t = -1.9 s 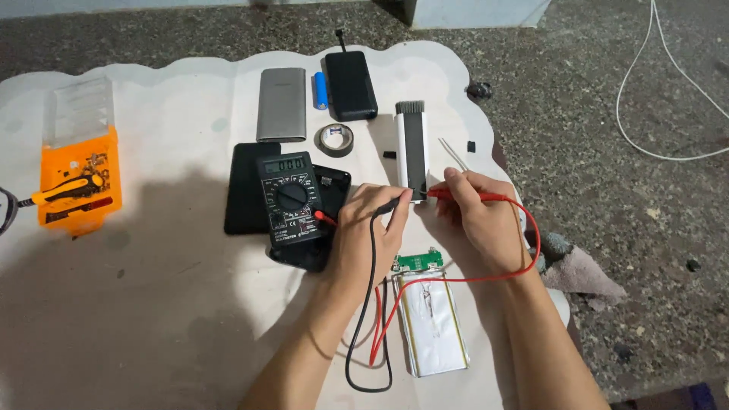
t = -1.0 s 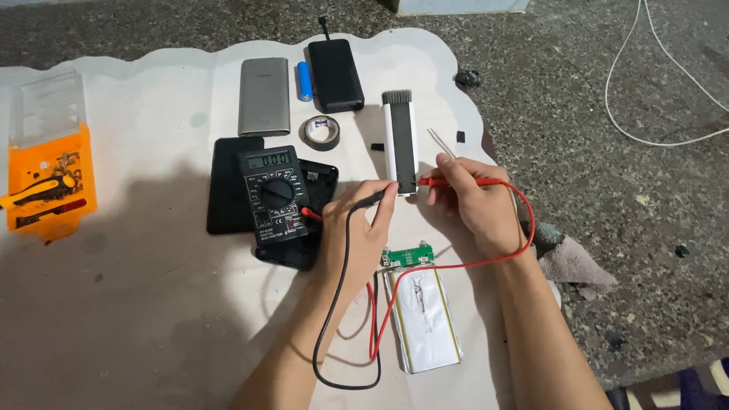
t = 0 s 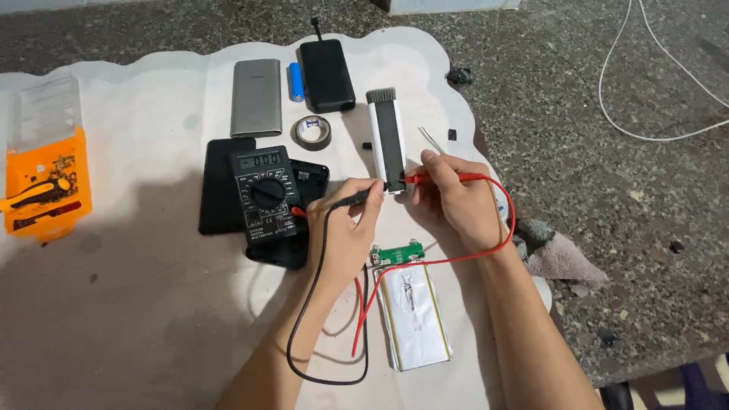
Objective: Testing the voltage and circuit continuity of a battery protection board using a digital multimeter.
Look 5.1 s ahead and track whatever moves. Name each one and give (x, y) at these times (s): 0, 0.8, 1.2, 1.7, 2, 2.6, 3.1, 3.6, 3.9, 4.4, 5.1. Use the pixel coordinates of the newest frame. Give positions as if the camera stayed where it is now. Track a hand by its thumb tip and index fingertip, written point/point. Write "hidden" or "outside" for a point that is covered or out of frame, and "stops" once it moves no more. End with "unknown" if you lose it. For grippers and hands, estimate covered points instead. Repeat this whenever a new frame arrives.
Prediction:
right hand: (424, 155)/(407, 178) (435, 152)/(419, 171) (439, 152)/(421, 170) (433, 155)/(414, 176) (432, 156)/(414, 177) (421, 158)/(405, 178) (430, 152)/(416, 172) (434, 156)/(417, 177) stops

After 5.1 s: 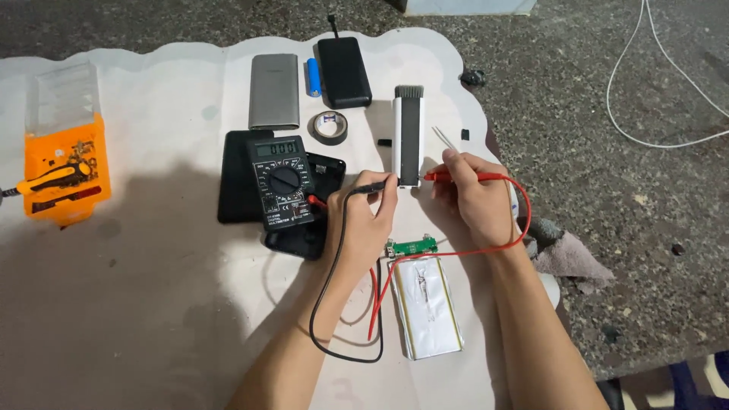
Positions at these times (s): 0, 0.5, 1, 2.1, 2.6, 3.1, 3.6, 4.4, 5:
white cleaning brush with dark bristles: (409, 137) (409, 137) (409, 137) (408, 139) (451, 154) (417, 141) (400, 118) (496, 259) (330, 223)
black multimeter probe: (371, 188) (370, 185) (370, 187) (361, 181) (346, 188) (342, 192) (332, 186) (249, 207) (192, 222)
red multimeter probe: (458, 177) (454, 181) (459, 173) (452, 156) (521, 164) (486, 142) (406, 198) (406, 198) (310, 261)
left hand: (392, 179)/(391, 179) (393, 177)/(391, 179) (390, 175)/(392, 177) (384, 168)/(394, 169) (360, 166)/(375, 176) (375, 162)/(386, 159) (378, 173)/(370, 138) (272, 222)/(265, 211) (149, 220)/(197, 202)
right hand: (448, 154)/(433, 177) (432, 155)/(428, 183) (450, 146)/(438, 168) (434, 170)/(426, 153) (504, 142)/(497, 146) (515, 117)/(464, 121) (470, 189)/(437, 128) (460, 257)/(470, 251) (306, 278)/(350, 205)

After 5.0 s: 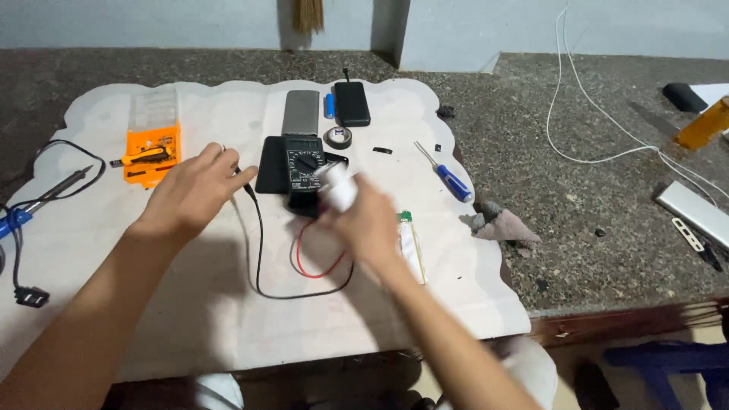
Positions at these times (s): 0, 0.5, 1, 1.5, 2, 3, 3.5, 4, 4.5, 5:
white cleaning brush with dark bristles: (338, 190) (432, 210) (419, 209) (406, 191) (417, 179) (483, 204) (476, 206) (470, 208) (458, 206) (459, 206)
red multimeter probe: (323, 207) (301, 213) (300, 225) stops
silver pouch battery with green circuit board: (409, 249) (409, 249) (409, 249) (409, 249) (409, 249) (396, 238) (398, 259) stops
left hand: (220, 178)/(251, 169) (267, 261)/(273, 247) (408, 283)/(408, 269) (403, 284)/(409, 270) (398, 287)/(407, 270) (406, 264)/(394, 242) (396, 268)/(381, 281) (427, 307)/(401, 251) (427, 314)/(402, 234) (422, 311)/(401, 231)
right hand: (319, 223)/(353, 180) (403, 179)/(405, 189) (401, 214)/(408, 229) (387, 205)/(398, 212) (400, 194)/(433, 196) (483, 187)/(480, 199) (475, 191)/(471, 205) (465, 191)/(462, 208) (447, 198)/(450, 202) (448, 196)/(453, 206)

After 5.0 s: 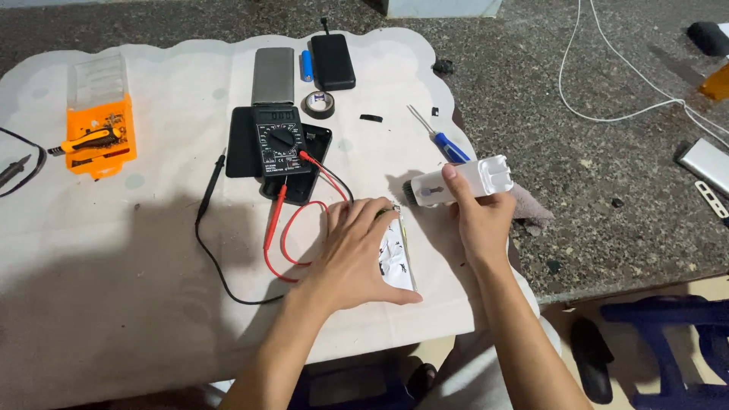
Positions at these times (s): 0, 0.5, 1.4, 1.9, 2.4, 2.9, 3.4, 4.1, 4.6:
white cleaning brush with dark bristles: (459, 183) (461, 182) (449, 182) (395, 180) (405, 175) (421, 170) (400, 174) (385, 178) (406, 184)
left hand: (419, 306)/(393, 215) (424, 306)/(388, 197) (401, 297)/(356, 211) (400, 297)/(360, 221) stops
right hand: (447, 172)/(452, 182) (445, 171)/(450, 183) (433, 173)/(435, 185) (373, 185)/(399, 187) (382, 188)/(411, 191) (396, 186)/(422, 192) (380, 193)/(393, 195) (361, 196)/(370, 195) (380, 201)/(410, 194)

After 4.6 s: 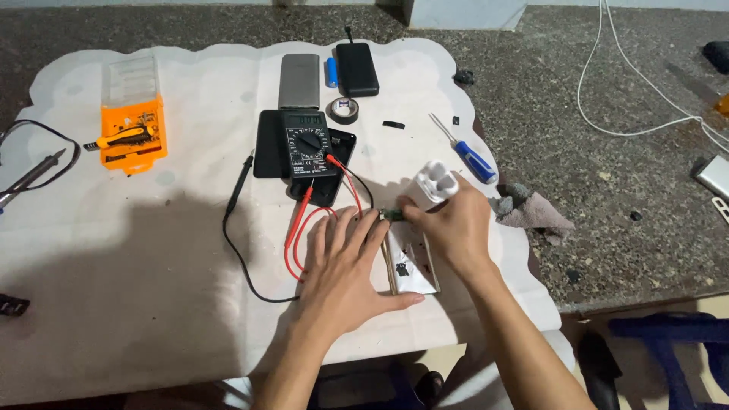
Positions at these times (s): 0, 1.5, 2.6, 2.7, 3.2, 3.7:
white cleaning brush with dark bristles: (429, 189) (404, 187) (419, 180) (431, 183) (446, 176) (437, 179)
right hand: (403, 205)/(433, 200) (384, 203)/(394, 192) (403, 185)/(419, 190) (396, 193)/(400, 194) (411, 178)/(418, 185) (406, 191)/(427, 202)

